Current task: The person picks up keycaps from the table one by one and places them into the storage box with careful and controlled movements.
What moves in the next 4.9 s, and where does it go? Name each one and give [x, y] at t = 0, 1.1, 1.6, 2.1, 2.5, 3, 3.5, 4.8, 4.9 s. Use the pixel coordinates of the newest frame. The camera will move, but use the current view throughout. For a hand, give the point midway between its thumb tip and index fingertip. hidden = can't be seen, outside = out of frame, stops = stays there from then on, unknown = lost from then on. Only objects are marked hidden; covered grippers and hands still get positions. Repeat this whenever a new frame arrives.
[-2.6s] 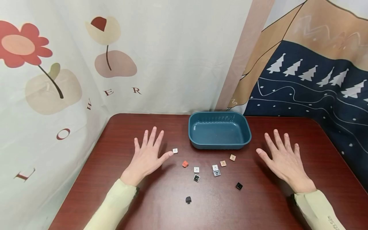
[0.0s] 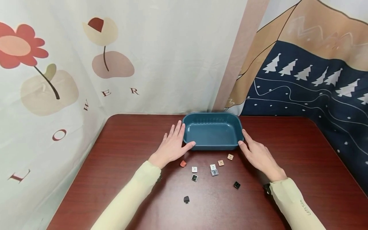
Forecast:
black keycap: [237, 185] [237, 185] [237, 185] [237, 185] [237, 185] [236, 175] [232, 154] [218, 129] [218, 129]
right hand: [237, 136] [239, 152] [230, 176] [230, 189] [231, 188] [230, 177] [227, 156] [213, 130] [211, 129]

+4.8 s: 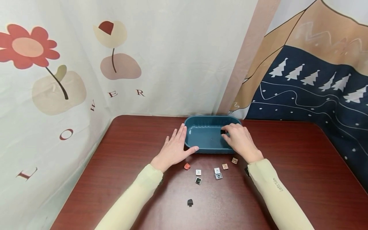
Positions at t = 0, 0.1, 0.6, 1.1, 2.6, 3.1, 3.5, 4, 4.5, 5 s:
black keycap: [223, 132] [222, 132] [219, 134] [218, 134] [218, 137] stops
right hand: [217, 132] [216, 132] [212, 135] [213, 134] [197, 174] [187, 191] [182, 204] [183, 207] [190, 202] [192, 193]

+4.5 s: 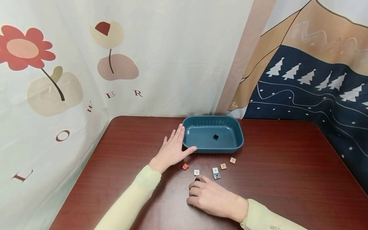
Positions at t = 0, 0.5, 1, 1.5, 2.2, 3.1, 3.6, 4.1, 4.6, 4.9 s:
right hand: [188, 202] [190, 193] [198, 178] [211, 159] [218, 141] [217, 133] [215, 136] [214, 132] [222, 139] [224, 144]

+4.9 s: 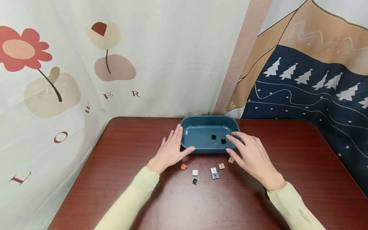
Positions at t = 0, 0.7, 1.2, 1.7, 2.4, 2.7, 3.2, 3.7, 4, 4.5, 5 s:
beige keycap: [231, 160] [231, 160] [231, 160] [232, 161] [232, 163] [234, 163] [236, 158] [235, 149] [232, 144] [227, 135] [221, 133]
right hand: [222, 144] [232, 157] [226, 163] [223, 163] [228, 163] [230, 164] [231, 159] [230, 150] [227, 145] [222, 136] [215, 134]

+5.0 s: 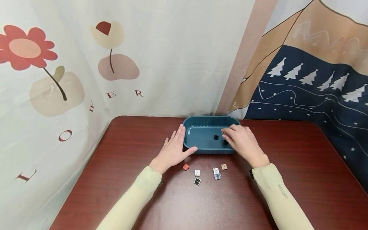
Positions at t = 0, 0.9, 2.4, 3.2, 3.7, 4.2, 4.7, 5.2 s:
right hand: [218, 134] [214, 135] [219, 152] [216, 167] [216, 168] [217, 169] [222, 171] [222, 168]

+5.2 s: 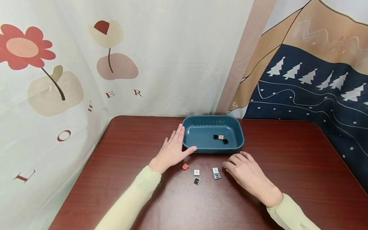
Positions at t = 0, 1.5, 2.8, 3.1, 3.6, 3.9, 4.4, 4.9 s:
beige keycap: [224, 167] [221, 140] [213, 133] [209, 137] stops
right hand: [221, 167] [216, 141] [206, 135] [205, 134] [209, 133] [211, 137] [213, 148] [213, 160]

